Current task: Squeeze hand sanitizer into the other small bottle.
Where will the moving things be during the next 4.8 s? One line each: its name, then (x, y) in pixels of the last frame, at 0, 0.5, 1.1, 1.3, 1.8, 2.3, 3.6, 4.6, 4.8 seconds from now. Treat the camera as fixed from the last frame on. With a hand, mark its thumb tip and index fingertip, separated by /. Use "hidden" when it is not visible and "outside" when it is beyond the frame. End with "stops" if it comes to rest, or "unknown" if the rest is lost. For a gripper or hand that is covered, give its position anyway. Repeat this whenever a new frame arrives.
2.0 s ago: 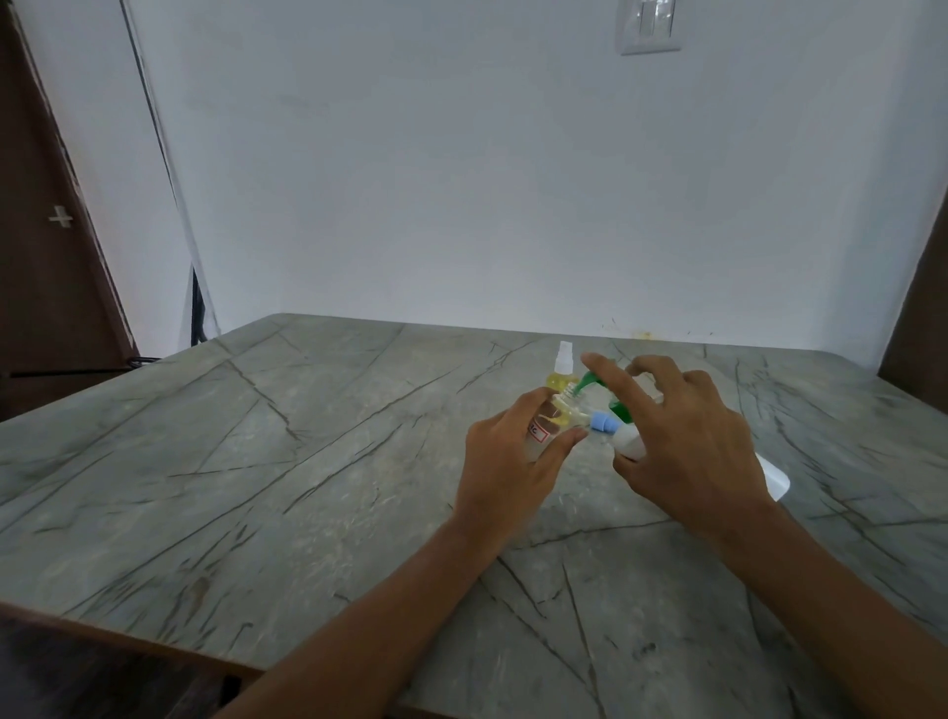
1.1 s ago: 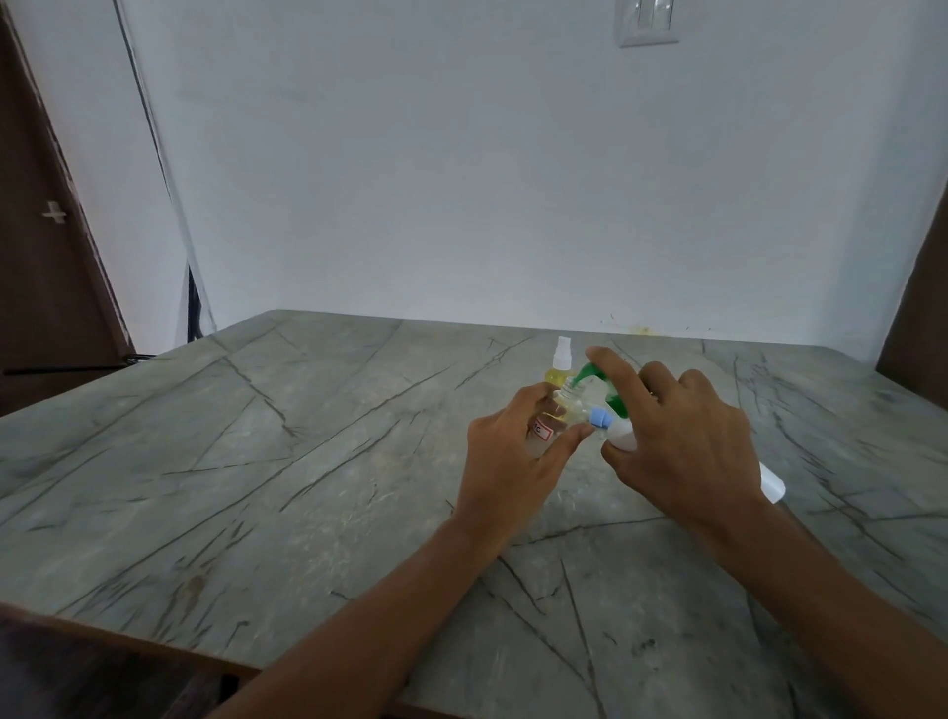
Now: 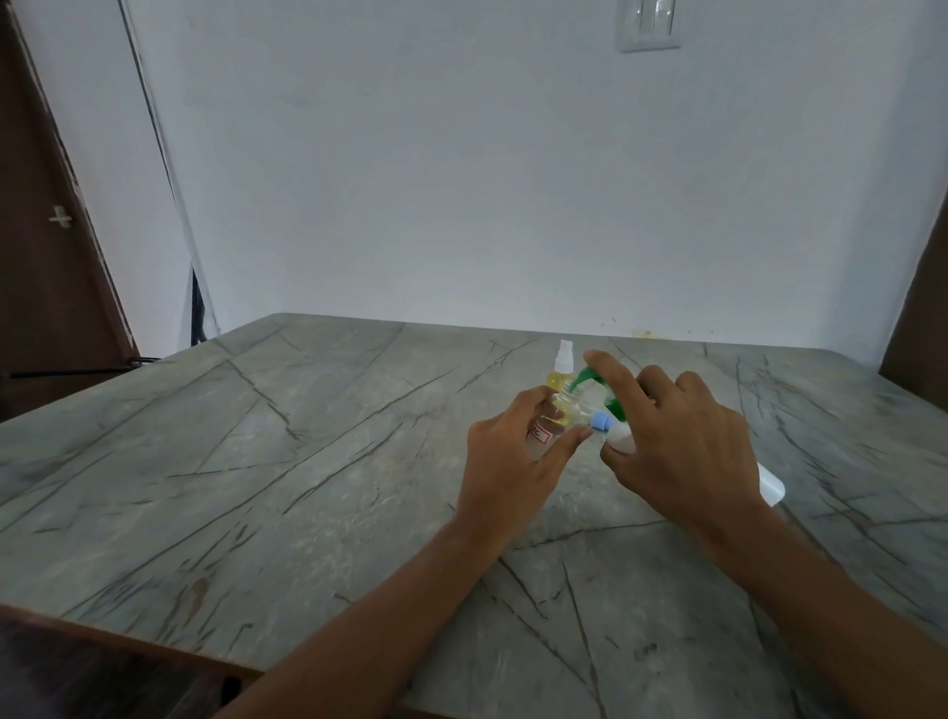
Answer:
right hand: (604, 449)/(603, 350) (602, 453)/(607, 367) (605, 450)/(607, 357) (608, 452)/(609, 366) (605, 451)/(607, 356) (606, 455)/(612, 370) (606, 459)/(607, 360) (606, 458)/(608, 365) (606, 455)/(605, 357)

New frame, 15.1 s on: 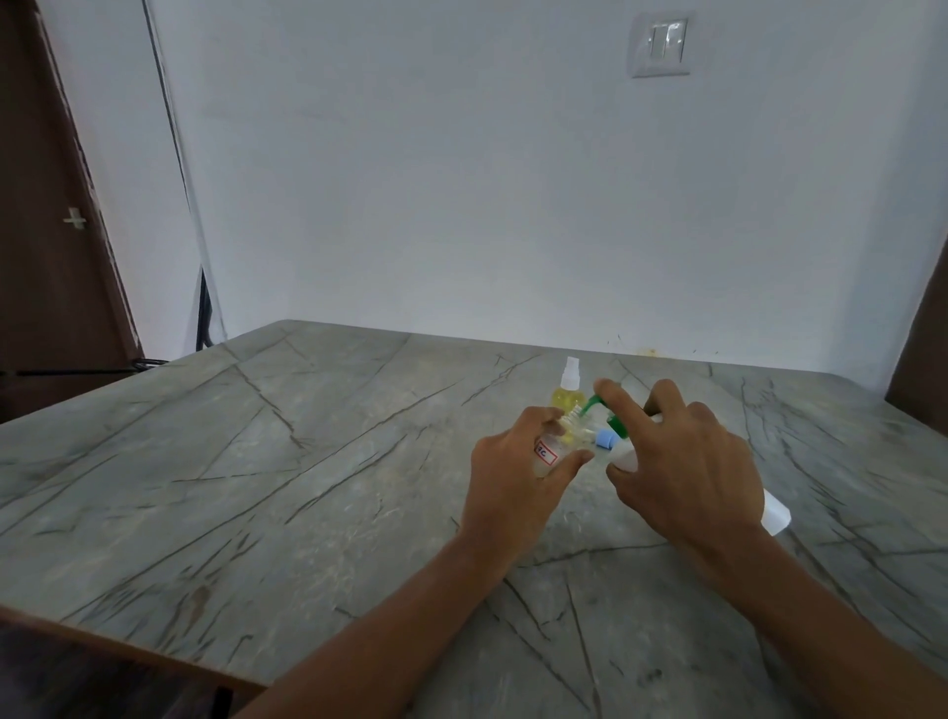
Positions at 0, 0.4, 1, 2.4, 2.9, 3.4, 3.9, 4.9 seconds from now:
right hand: (609, 475)/(607, 384) (593, 469)/(602, 363) (588, 469)/(605, 355) (588, 475)/(599, 379) (587, 480)/(598, 371) (589, 476)/(601, 363) (593, 471)/(606, 363) (596, 488)/(607, 371)

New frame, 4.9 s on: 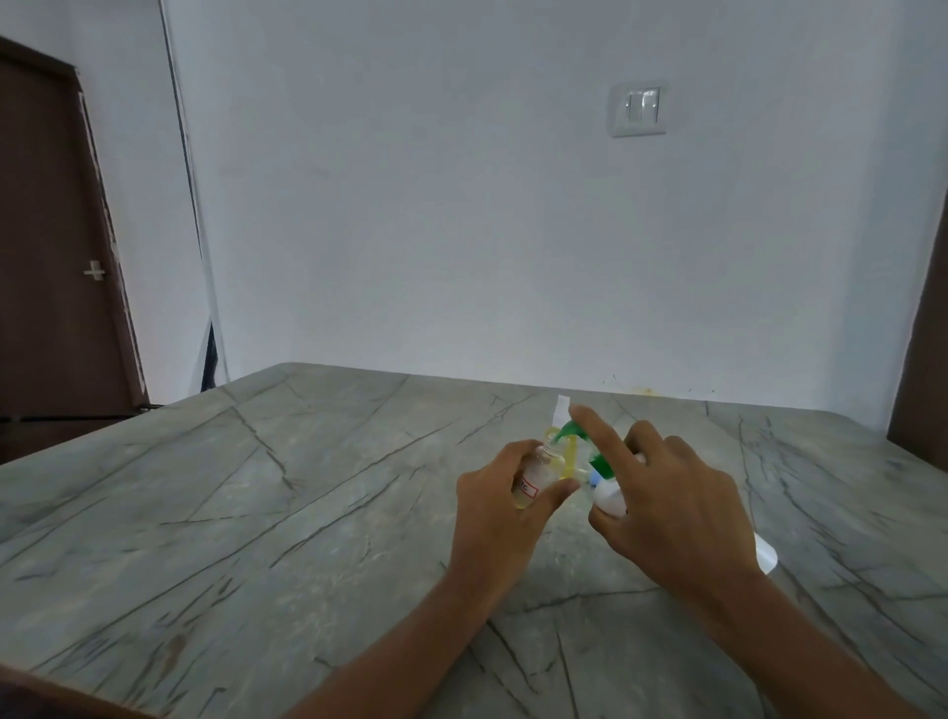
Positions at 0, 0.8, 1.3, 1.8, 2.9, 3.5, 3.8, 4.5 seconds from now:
right hand: (586, 525)/(591, 404) (591, 521)/(598, 396) (578, 498)/(598, 389) (582, 522)/(588, 412) (577, 501)/(591, 393) (576, 508)/(592, 411) (575, 494)/(595, 386) (580, 515)/(597, 409)

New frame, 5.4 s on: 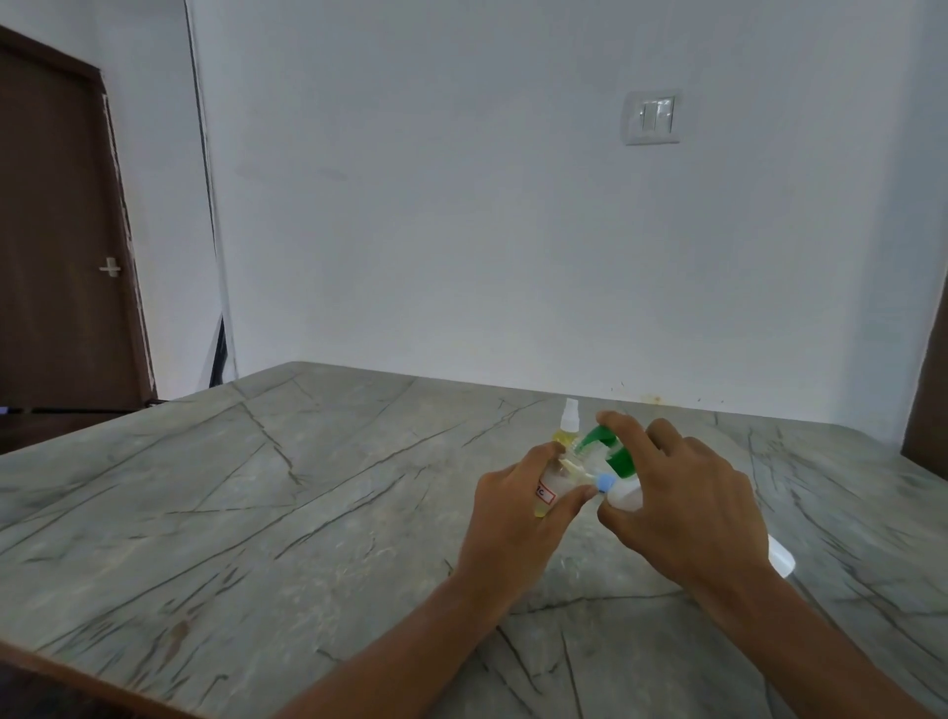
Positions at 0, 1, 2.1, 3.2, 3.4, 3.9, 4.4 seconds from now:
right hand: (587, 511)/(607, 416) (589, 501)/(598, 402) (599, 511)/(601, 398) (582, 501)/(608, 405) (585, 495)/(611, 408) (578, 495)/(604, 398) (590, 492)/(603, 391)

